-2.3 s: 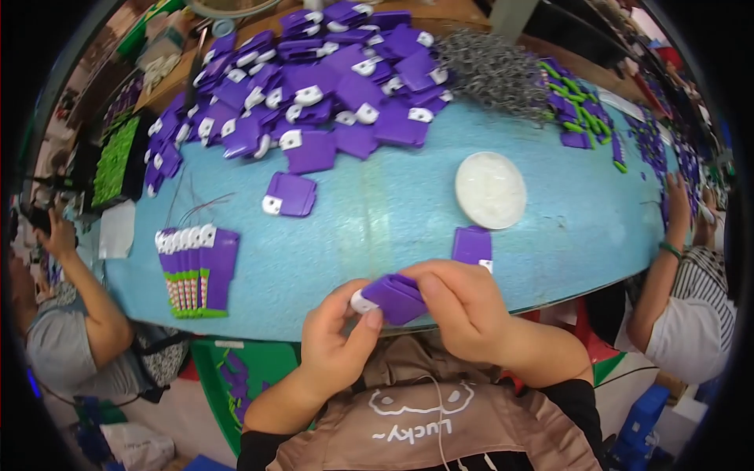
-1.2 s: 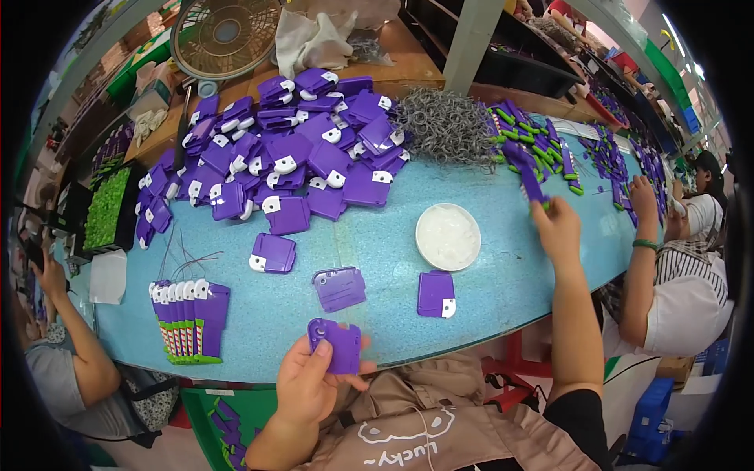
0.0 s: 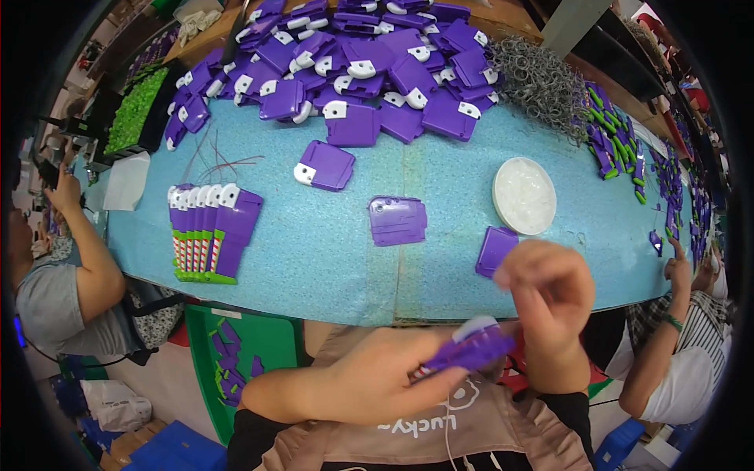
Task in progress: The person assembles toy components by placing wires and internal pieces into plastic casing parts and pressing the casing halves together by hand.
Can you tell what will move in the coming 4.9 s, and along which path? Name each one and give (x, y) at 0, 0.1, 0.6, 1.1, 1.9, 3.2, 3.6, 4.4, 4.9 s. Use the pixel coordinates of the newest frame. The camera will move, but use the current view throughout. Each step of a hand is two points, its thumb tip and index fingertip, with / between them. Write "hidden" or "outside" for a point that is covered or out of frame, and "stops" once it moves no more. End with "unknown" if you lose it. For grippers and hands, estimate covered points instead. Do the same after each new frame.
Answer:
purple casing base half: (474, 345) (466, 327) (473, 331) (473, 330) (478, 307) (431, 292) (436, 295) (439, 287) (440, 282)
purple and green wired insert: (431, 367) (429, 354) (442, 356) (443, 355) (441, 338) (420, 336) (422, 338) (424, 330) (425, 325)
metal coil spring: hidden hidden hidden hidden hidden hidden hidden (596, 198) (580, 192)
left hand: (456, 384)/(472, 356) (453, 370)/(465, 341) (463, 371)/(474, 335) (461, 370)/(473, 336) (453, 352)/(466, 312) (428, 334)/(437, 302) (431, 337)/(440, 302) unknown
right hand: (502, 293)/(517, 279) (503, 318)/(524, 305) (496, 318)/(524, 320) (493, 320)/(506, 312) (459, 323)/(474, 268) (602, 185)/(602, 178) (588, 157)/(590, 147) (600, 195)/(595, 195) (573, 198)/(574, 192)

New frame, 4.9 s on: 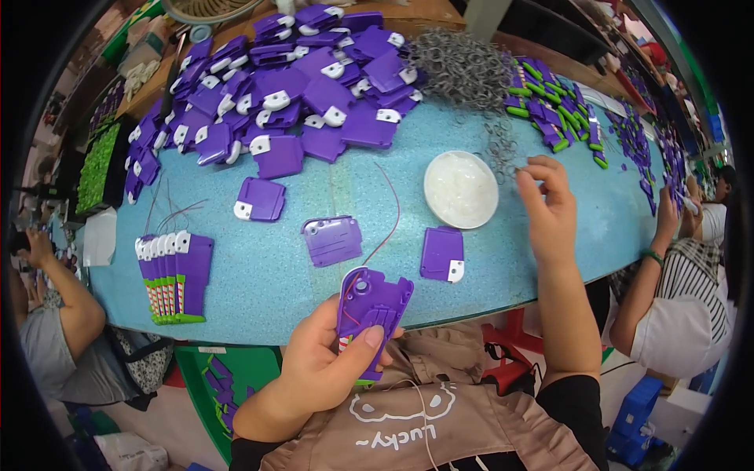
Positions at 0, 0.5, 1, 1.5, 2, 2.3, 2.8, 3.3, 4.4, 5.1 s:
purple casing base half: (375, 294) (401, 282) (400, 322) (396, 336) (321, 304) (279, 275) (370, 282) (371, 288) (336, 311) hidden
purple casing cover half: (332, 240) (332, 240) (332, 240) (332, 240) (332, 240) (341, 353) (363, 316) (363, 317) (342, 331) (266, 280)
purple and green wired insert: (366, 338) (389, 324) (384, 347) (387, 353) (317, 348) (287, 321) (350, 357) (345, 357) (364, 361) (308, 334)
metal coil spring: (520, 171) (419, 271) (378, 281) (337, 290) (298, 298) (259, 272) hidden hidden hidden hidden
left hand: (376, 336)/(379, 304) (402, 328)/(405, 297) (402, 351)/(409, 340) (406, 359)/(412, 346) (330, 344)/(335, 309) (292, 323)/(287, 279) (367, 353)/(368, 295) (370, 349)/(365, 304) (335, 342)/(332, 313) (259, 289)/(279, 271)
right hand: (513, 179)/(515, 172) (425, 285)/(420, 272) (391, 311)/(385, 285) (389, 318)/(372, 306) (351, 282)/(338, 224) (380, 359)/(341, 337) (381, 317)/(391, 282) (383, 318)/(392, 286) (378, 370)/(376, 345) (328, 375)/(304, 216)

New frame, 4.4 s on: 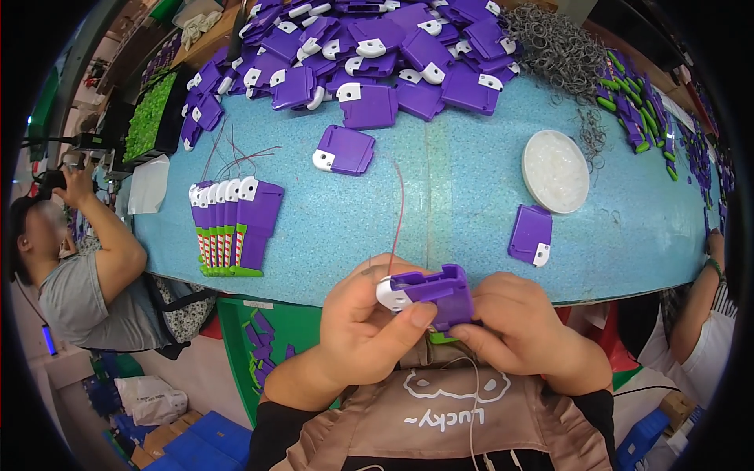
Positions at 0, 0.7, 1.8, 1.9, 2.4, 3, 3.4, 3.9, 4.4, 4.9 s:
purple casing cover half: (430, 299) (361, 232) (259, 202) stops
purple and green wired insert: (444, 334) (401, 297) (248, 254) stops
purple casing cover half: (344, 151) (344, 151) (429, 221) (394, 155) stops
purple casing base half: hidden hidden (400, 268) (395, 261) (488, 249) (504, 413) (491, 324) (495, 319) (483, 328) (478, 274)
purple and green wired insert: hidden hidden hidden (630, 119) (597, 262) (433, 428) (449, 351) (459, 350) (439, 377) (441, 321)
left hand: (424, 311)/(425, 279) (343, 242)/(368, 225) (416, 291)/(378, 210) (408, 285)/(358, 197) (482, 287)/(499, 254) (467, 445)/(493, 437) (474, 370)/(490, 338) (485, 360)/(495, 327) (474, 378)/(495, 351) (465, 327)/(472, 286)
right hand: (452, 346)/(457, 319) (408, 346)/(409, 168) (512, 211)/(518, 183) (628, 121)/(640, 110) (585, 289)/(582, 277) (473, 363)/(453, 347) (509, 314)/(532, 302) (512, 312)/(527, 304) (510, 255)/(501, 236) (468, 307)/(478, 290)

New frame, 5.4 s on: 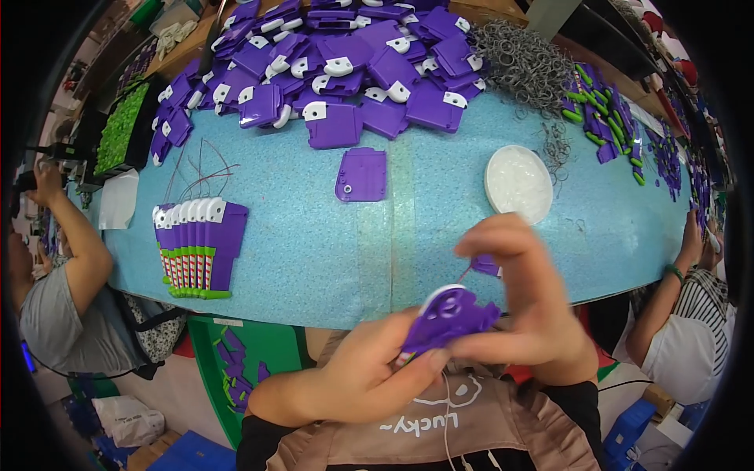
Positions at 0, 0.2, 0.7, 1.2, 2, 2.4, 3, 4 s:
purple casing cover half: (362, 174) (362, 174) (362, 174) (362, 174) (362, 174) (362, 174) (362, 174) (337, 219)
purple casing base half: (455, 312) (339, 461) outside (291, 395) (349, 291) (363, 285) (459, 292) (361, 272)
purple and green wired insert: (418, 346) (407, 360) (374, 395) (337, 430) (356, 348) (368, 342) (430, 332) (362, 325)
metal coil spring: hidden hidden hidden (588, 170) (595, 186) (583, 185) (490, 280) (338, 265)
left hand: (447, 371)/(456, 346) outside outside (338, 470)/(371, 428) (360, 336)/(363, 293) (375, 327)/(378, 287) (452, 331)/(460, 306) (367, 327)/(370, 271)
right hand: (456, 337)/(474, 240) (587, 168)/(590, 165) (585, 146)/(580, 149) (588, 170)/(583, 174) (606, 180)/(595, 181) (587, 185)/(580, 184) (495, 296)/(501, 279) (379, 291)/(362, 251)

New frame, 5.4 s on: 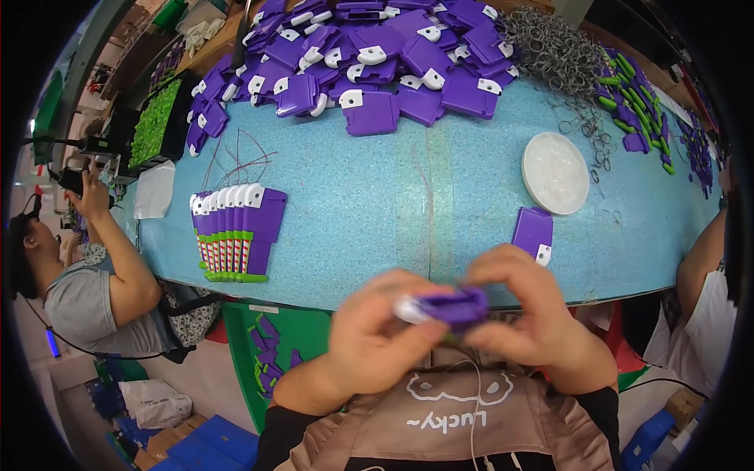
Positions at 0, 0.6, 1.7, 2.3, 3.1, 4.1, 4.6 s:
purple casing cover half: (448, 314) (465, 305) (280, 203) stops
purple casing base half: (448, 299) (454, 272) hidden hidden hidden hidden hidden
purple and green wired insert: (454, 338) (479, 371) (270, 254) stops
purple casing base half: (471, 93) (471, 93) (420, 322) (426, 279) (489, 240) (505, 334) (509, 319)
purple casing cover half: hidden hidden (435, 323) (453, 198) stops
purple and green wired insert: hidden hidden hidden hidden (538, 302) (463, 353) (470, 347)
left hand: (439, 330)/(444, 292) (429, 306)/(462, 276) (410, 339)/(432, 245) (407, 282)/(384, 211) (495, 294)/(501, 242) (483, 379)/(500, 351) (494, 363)/(505, 320)
right hand: (460, 336)/(475, 309) (455, 388)/(466, 265) (454, 351)/(440, 307) (644, 157)/(647, 140) (555, 282)/(583, 250) (544, 266)/(558, 252) (526, 305)/(546, 298)

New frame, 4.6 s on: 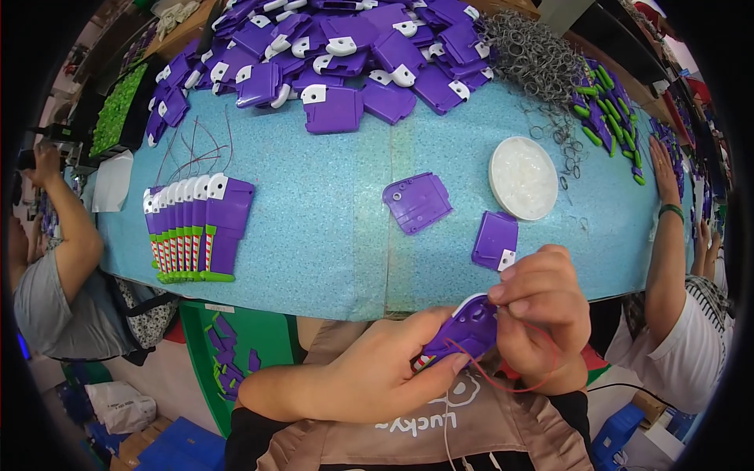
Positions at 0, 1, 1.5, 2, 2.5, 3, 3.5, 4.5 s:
purple casing base half: (471, 326) (469, 332) (474, 335) (473, 339) (471, 333) (474, 334) (472, 334) (474, 310)
purple and green wired insert: (431, 354) (439, 364) (445, 368) (441, 371) (445, 364) (446, 364) (445, 364) (425, 342)
left hand: (456, 371)/(467, 327) (462, 379)/(469, 329) (466, 382)/(470, 332) (467, 384)/(473, 335) (459, 381)/(467, 327) (463, 380)/(470, 329) (458, 378)/(469, 328) (444, 349)/(458, 303)
right hand: (490, 313)/(513, 308) (484, 324)/(512, 327) (488, 329)/(509, 333) (492, 336)/(514, 338) (495, 335)/(505, 338) (499, 338)/(514, 336) (502, 340)/(503, 336) (447, 325)/(465, 298)

